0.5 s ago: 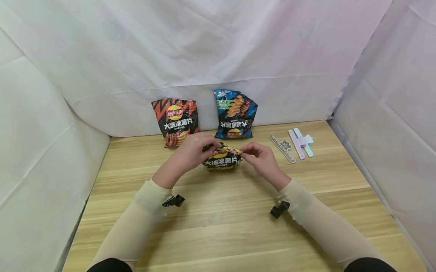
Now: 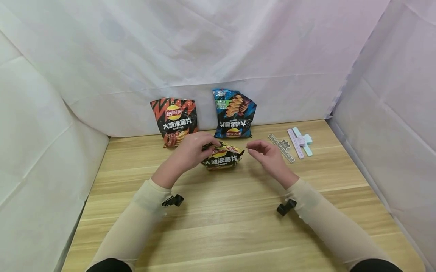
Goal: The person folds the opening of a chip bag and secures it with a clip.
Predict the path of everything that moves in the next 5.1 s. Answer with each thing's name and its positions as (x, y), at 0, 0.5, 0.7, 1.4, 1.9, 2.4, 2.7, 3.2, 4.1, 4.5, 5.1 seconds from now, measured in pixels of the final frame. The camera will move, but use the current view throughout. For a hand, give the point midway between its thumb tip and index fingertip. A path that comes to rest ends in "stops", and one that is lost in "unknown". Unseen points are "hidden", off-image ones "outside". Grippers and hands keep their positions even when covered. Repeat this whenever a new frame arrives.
gray bag clip with white edging: (282, 147) (282, 147) (282, 147) (282, 147) (282, 147) (281, 148) (282, 147) (282, 147) (268, 143) (259, 143) (247, 148)
right hand: (248, 148) (269, 140) (279, 136) (285, 139) (286, 140) (285, 147) (286, 149) (286, 148) (270, 141) (263, 144) (252, 148)

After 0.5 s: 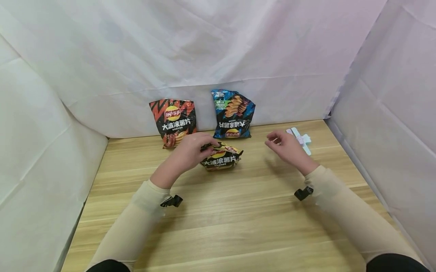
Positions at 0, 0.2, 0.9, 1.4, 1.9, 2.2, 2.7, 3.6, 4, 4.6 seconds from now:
gray bag clip with white edging: (281, 147) (281, 147) (281, 147) (281, 147) (280, 148) (281, 147) (281, 147) (266, 143) (258, 143) (246, 148)
right hand: (268, 140) (278, 136) (284, 139) (284, 140) (284, 147) (285, 149) (285, 148) (269, 141) (262, 144) (251, 148)

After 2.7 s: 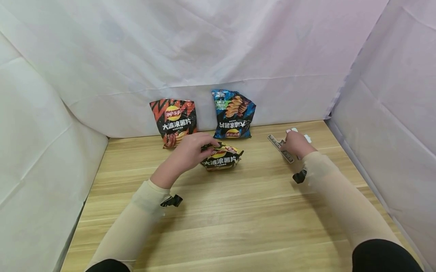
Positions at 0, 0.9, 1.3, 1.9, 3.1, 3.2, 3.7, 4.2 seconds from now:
gray bag clip with white edging: (281, 147) (267, 143) (258, 143) (247, 148) (237, 148) stops
right hand: (285, 148) (269, 142) (263, 145) (252, 149) (240, 149) stops

